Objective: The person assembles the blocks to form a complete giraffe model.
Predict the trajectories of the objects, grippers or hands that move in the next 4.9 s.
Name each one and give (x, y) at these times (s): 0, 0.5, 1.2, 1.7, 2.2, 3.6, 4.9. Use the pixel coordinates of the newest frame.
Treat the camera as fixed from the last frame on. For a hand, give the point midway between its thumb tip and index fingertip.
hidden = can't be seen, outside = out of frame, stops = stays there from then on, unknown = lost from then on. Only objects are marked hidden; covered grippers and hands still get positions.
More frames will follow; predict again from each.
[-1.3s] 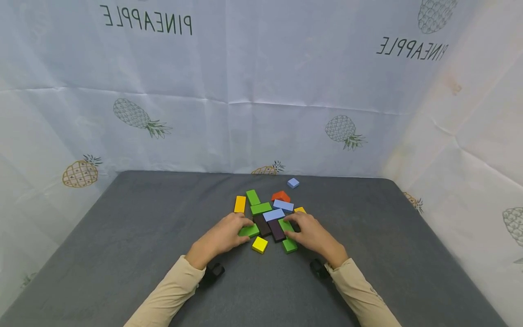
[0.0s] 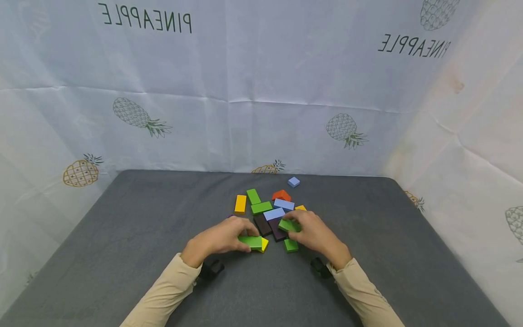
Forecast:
green rectangular block: (250, 243) (251, 257) (254, 254) (254, 251) (252, 251) (256, 252) (257, 253)
green rectangular block: (289, 226) (286, 230) (281, 243) (276, 252) (273, 259) (262, 265) (257, 267)
left hand: (253, 248) (253, 262) (257, 259) (258, 258) (256, 256) (253, 251) (257, 266)
right hand: (286, 229) (282, 233) (278, 247) (273, 258) (268, 263) (268, 270) (274, 244)

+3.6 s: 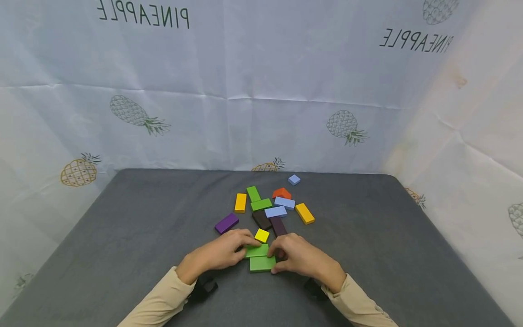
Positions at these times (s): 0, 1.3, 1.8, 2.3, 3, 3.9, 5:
dark purple rectangular block: (279, 227) (279, 227) (280, 228) (283, 234) (282, 246) (282, 261) (283, 265)
left hand: (254, 250) (258, 265) stops
right hand: (269, 269) (275, 243) (282, 243) (283, 238) (282, 251) (280, 267) (278, 271)

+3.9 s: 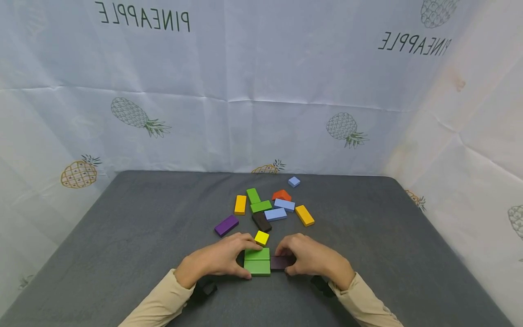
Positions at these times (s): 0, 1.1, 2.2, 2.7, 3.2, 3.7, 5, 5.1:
orange-yellow rectangular block: (305, 215) (305, 215) (305, 215) (305, 215) (304, 216) (308, 217) (300, 226) (299, 227)
right hand: (280, 268) (278, 273) (288, 232) (298, 226) (300, 229) (308, 229) (298, 229) (295, 230)

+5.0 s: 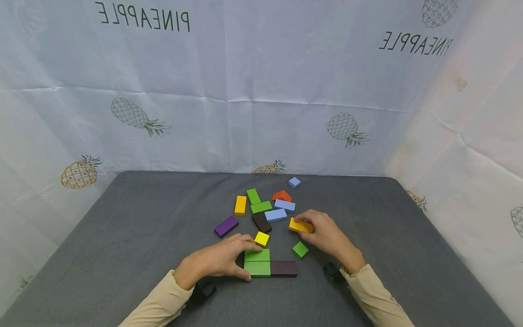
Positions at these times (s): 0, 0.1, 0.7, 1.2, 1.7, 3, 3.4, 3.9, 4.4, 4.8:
orange-yellow rectangular block: (301, 227) (299, 228) (287, 235) (282, 243) (282, 252) stops
right hand: (298, 230) (296, 231) (283, 240) (278, 248) (278, 257) (274, 263) (274, 263) (275, 248) (274, 233) (273, 226)

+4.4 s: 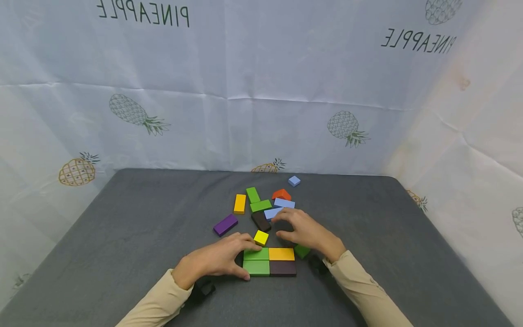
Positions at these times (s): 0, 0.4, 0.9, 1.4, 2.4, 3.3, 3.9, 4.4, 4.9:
light blue rectangular block: (274, 213) (274, 214) (277, 217) (283, 220) (289, 233) (292, 254) (295, 269) (296, 284) (295, 294)
right hand: (274, 232) (272, 225) (275, 224) (280, 223) (285, 234) (288, 256) (291, 273) (291, 284) (293, 288)

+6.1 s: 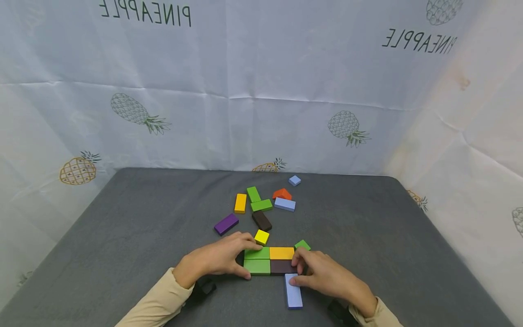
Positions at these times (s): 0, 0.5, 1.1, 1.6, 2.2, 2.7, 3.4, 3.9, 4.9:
dark brown rectangular block: (261, 221) (261, 221) (261, 221) (261, 221) (261, 221) (261, 221) (261, 218) (267, 219) (280, 224)
right hand: (291, 278) (292, 276) (291, 275) (287, 250) (272, 229) (262, 223) (256, 222) (263, 223) (275, 225)

